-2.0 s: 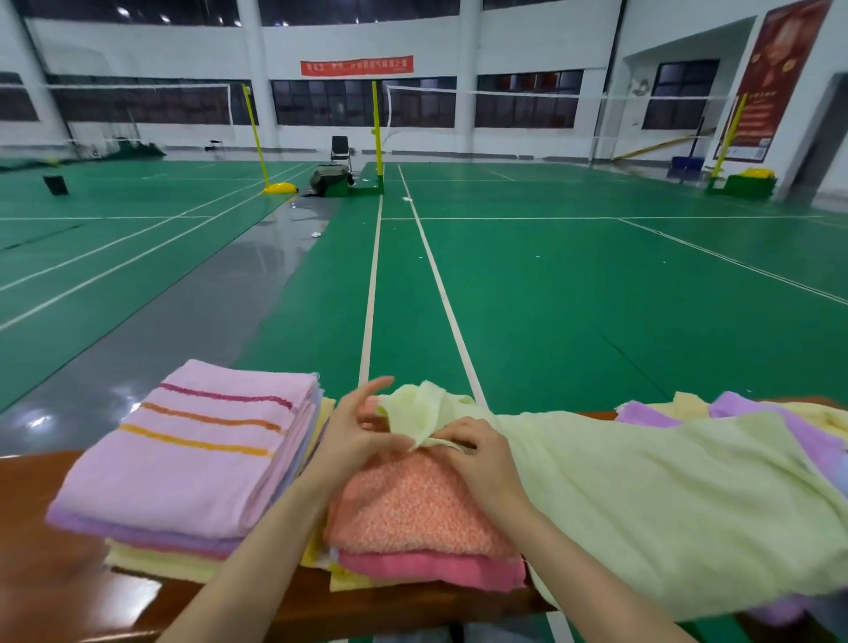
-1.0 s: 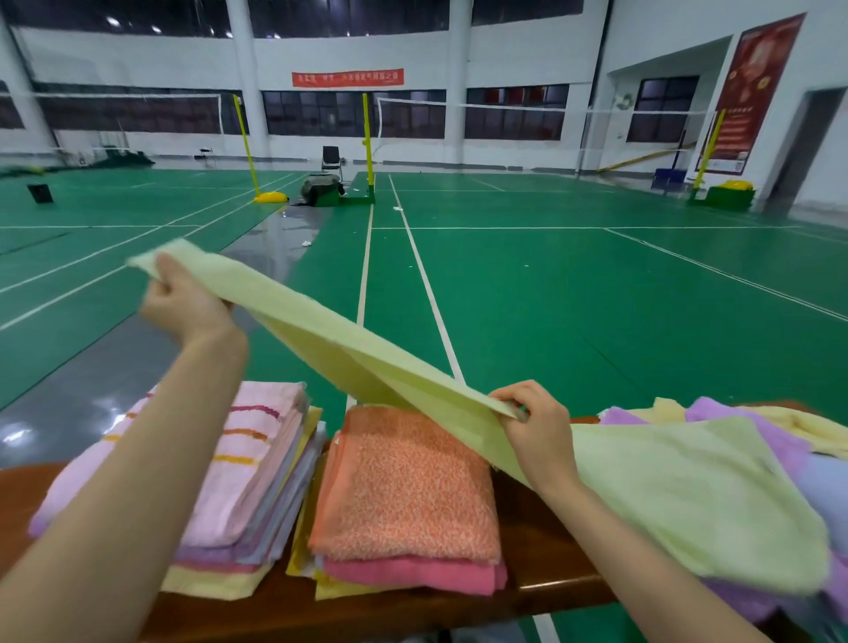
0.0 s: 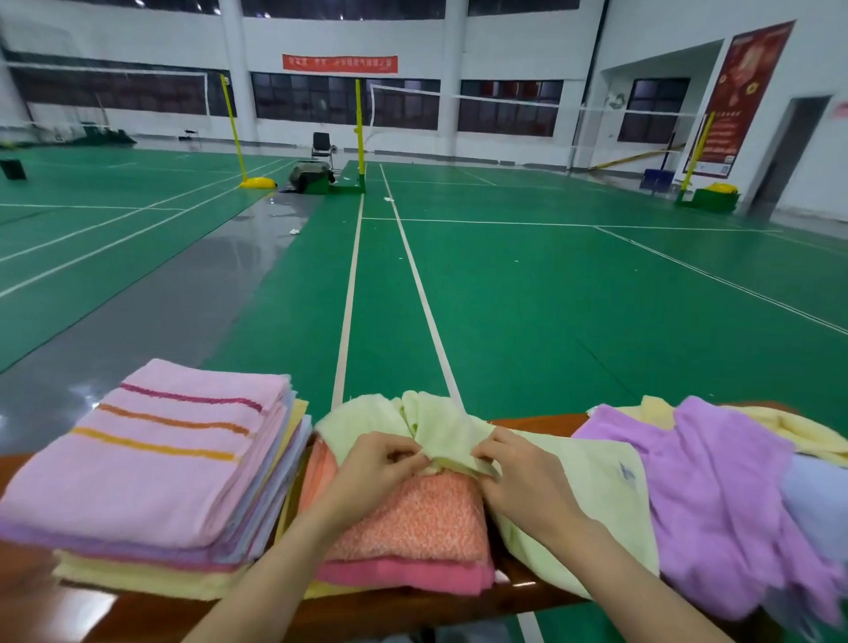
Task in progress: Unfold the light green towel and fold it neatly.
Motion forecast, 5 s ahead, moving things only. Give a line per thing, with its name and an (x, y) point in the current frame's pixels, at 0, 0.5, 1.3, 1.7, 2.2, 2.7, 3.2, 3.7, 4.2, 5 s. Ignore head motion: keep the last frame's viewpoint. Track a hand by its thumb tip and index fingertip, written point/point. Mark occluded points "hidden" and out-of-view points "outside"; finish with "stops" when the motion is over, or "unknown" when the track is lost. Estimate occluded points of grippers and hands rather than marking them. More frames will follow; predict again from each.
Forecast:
light green towel: (457, 435) (479, 446) (426, 415) (441, 447) (448, 444) (438, 436) (453, 444) (461, 444) (450, 395) (446, 314)
left hand: (433, 457)/(436, 475) (404, 429)/(405, 436) (358, 387)/(363, 383) (426, 441)/(422, 436) (393, 407)/(363, 401) (399, 429)/(402, 453) (390, 430)/(409, 445) (394, 417)/(412, 442) (438, 260)/(449, 284) (337, 123)/(365, 139)
right hand: (475, 458)/(466, 450) (562, 427)/(563, 433) (418, 444)/(432, 458) (467, 451)/(466, 489) (463, 434)/(475, 420) (446, 460)/(447, 450) (398, 447)/(393, 442) (394, 451)/(385, 429) (482, 351)/(476, 343) (593, 317)/(593, 314)

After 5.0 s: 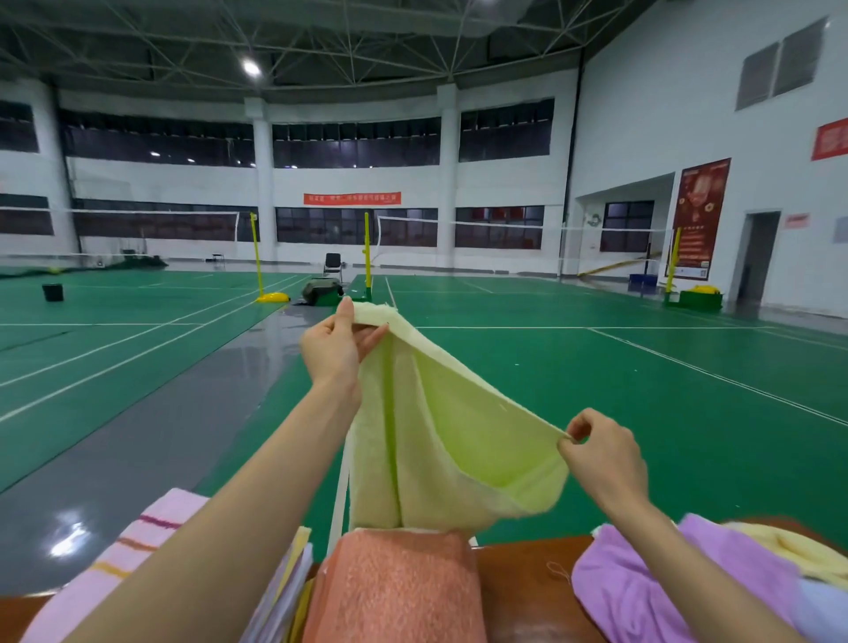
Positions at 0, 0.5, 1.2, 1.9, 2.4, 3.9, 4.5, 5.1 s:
light green towel: (437, 444) (429, 442) (404, 443) (426, 434) (439, 381) (454, 429) (429, 364) (409, 572)
left hand: (350, 300)/(370, 312) (312, 298)/(332, 306) (284, 299)/(270, 294) (303, 329)/(311, 307) (297, 243)/(296, 249) (440, 374)/(437, 334) (404, 265)/(403, 250) (336, 599)/(333, 570)
right hand: (568, 441)/(568, 438) (562, 438)/(550, 425) (559, 444)/(544, 463) (585, 355)/(597, 371) (610, 248)/(617, 260) (464, 296)/(459, 266) (517, 256)/(517, 260) (517, 565)/(480, 527)

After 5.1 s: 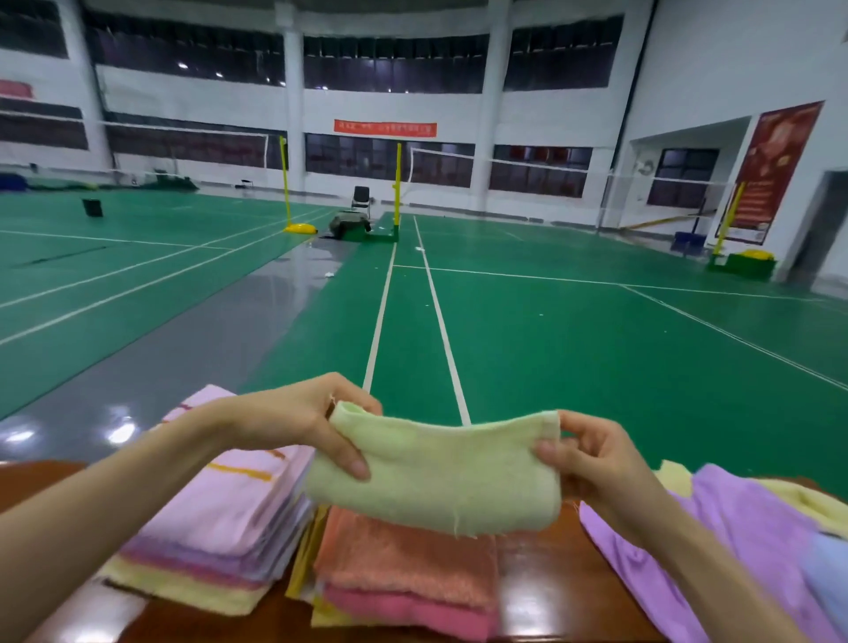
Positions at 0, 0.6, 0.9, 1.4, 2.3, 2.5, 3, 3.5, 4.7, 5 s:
light green towel: (437, 471) (425, 500) (422, 506) (420, 508) (424, 511) (421, 507) (408, 512) (405, 512) (415, 512) (419, 514)
left hand: (365, 486)/(363, 460) (384, 439)/(385, 429) (381, 441)/(398, 424) (402, 447)/(410, 439) (408, 477)/(389, 439) (399, 457)/(374, 439) (378, 473)/(379, 446) (385, 472)/(404, 447) (413, 471)/(404, 434) (422, 459)/(412, 433)
right hand: (551, 473)/(509, 441) (482, 455)/(479, 452) (470, 452)/(466, 443) (421, 451)/(420, 447) (424, 454)/(447, 464) (426, 448)/(449, 462) (421, 477)/(422, 468) (419, 478)/(411, 457) (440, 459)/(429, 437) (446, 456)/(448, 432)

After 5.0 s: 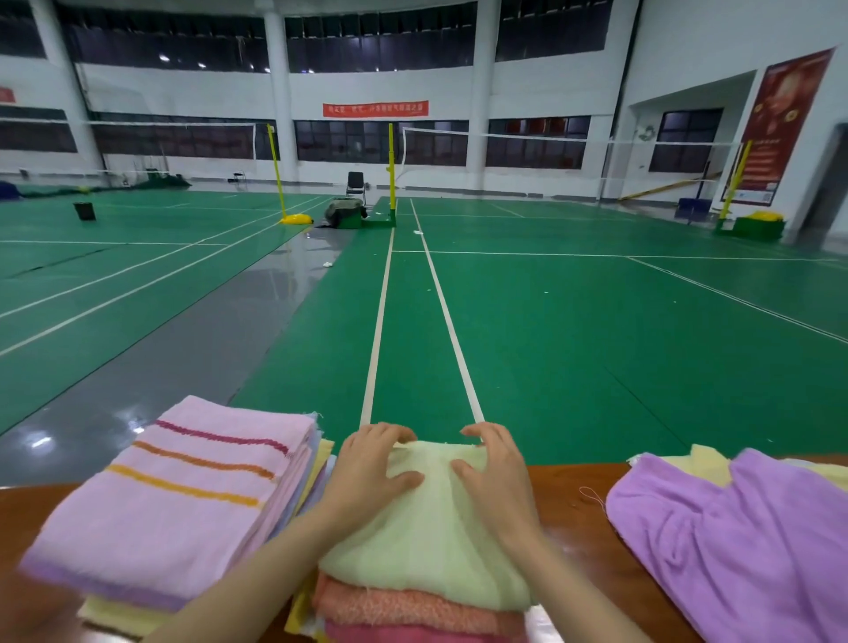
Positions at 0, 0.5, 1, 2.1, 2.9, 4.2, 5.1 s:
light green towel: (431, 528) (433, 533) (431, 541) (420, 525) (428, 525) (413, 518) (428, 517)
left hand: (430, 466)/(417, 435) (415, 512)/(423, 506) (376, 517)/(411, 530) (373, 435)/(398, 445) (375, 449)/(396, 461) (413, 452)/(373, 451) (416, 444)/(401, 442)
right hand: (457, 460)/(458, 432) (457, 445)/(459, 476) (396, 491)/(386, 458) (383, 438)/(386, 439) (386, 436)/(386, 416) (447, 486)/(452, 497) (483, 519)/(500, 513)

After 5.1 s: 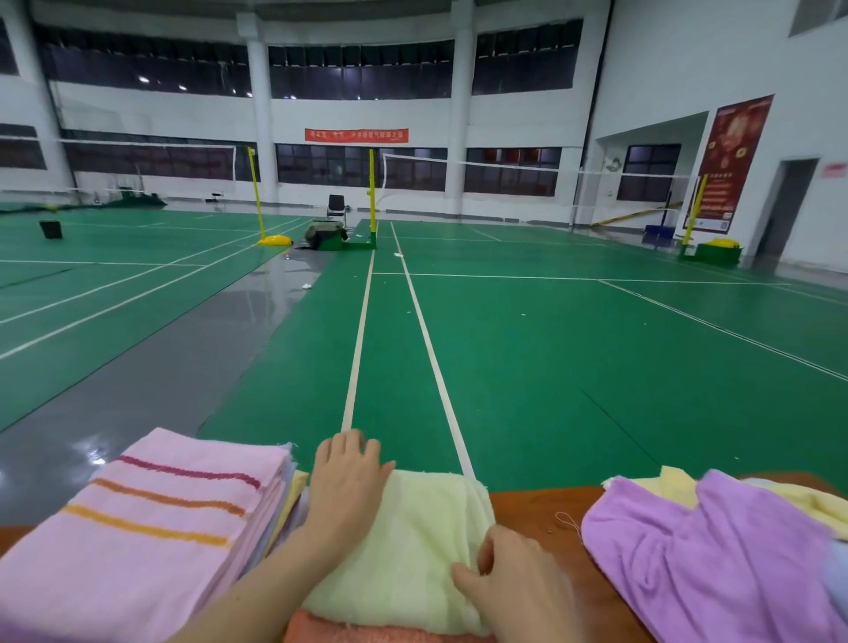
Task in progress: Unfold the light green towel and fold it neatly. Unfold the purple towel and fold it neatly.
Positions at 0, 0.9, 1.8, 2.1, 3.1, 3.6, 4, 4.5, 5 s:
light green towel: (404, 550) (406, 554) (417, 556) (413, 559) (420, 578) stops
left hand: (393, 474)/(377, 472) (447, 562)/(448, 482) (445, 564)/(447, 480) (445, 562)/(448, 482) (403, 524)/(389, 465) (396, 512)/(385, 464) (395, 508)/(387, 466) (640, 573)/(639, 558) (738, 621)/(716, 621)
right hand: (459, 551)/(476, 544) (486, 603)/(491, 569) outside/(495, 608) (502, 640)/(498, 619) (422, 506)/(429, 467) (421, 503)/(429, 471) (524, 546)/(513, 494) (786, 579)/(841, 620) (706, 588)/(749, 624)

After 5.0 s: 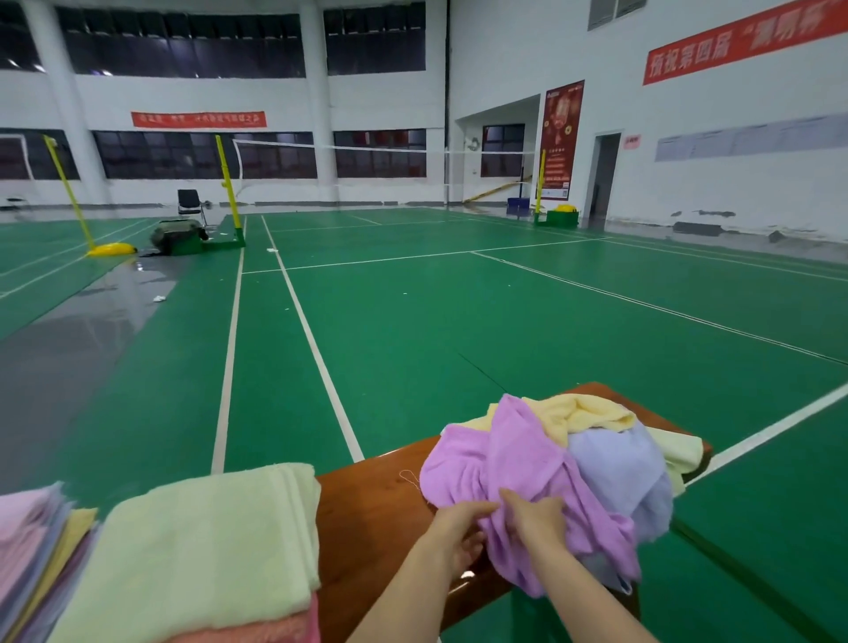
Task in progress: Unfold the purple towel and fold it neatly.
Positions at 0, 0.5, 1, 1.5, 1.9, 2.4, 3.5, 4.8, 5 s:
purple towel: (523, 477) (396, 477) (379, 517) (373, 508) (383, 507) (322, 506) (253, 504) (251, 469) (228, 464)
left hand: (510, 512)/(499, 517) (384, 392)/(376, 369) (190, 473)/(191, 464) (238, 479)/(250, 464) (195, 469)/(213, 478) (213, 477)/(215, 437) (42, 364)/(55, 361) (146, 399)/(145, 395) (142, 352)/(159, 375)
right hand: (502, 494)/(536, 511) (385, 386)/(376, 395) (236, 477)/(240, 452) (239, 492)/(253, 452) (282, 497)/(273, 465) (258, 426)/(264, 425) (314, 501)/(344, 492) (314, 387)/(313, 404) (279, 359)/(276, 342)

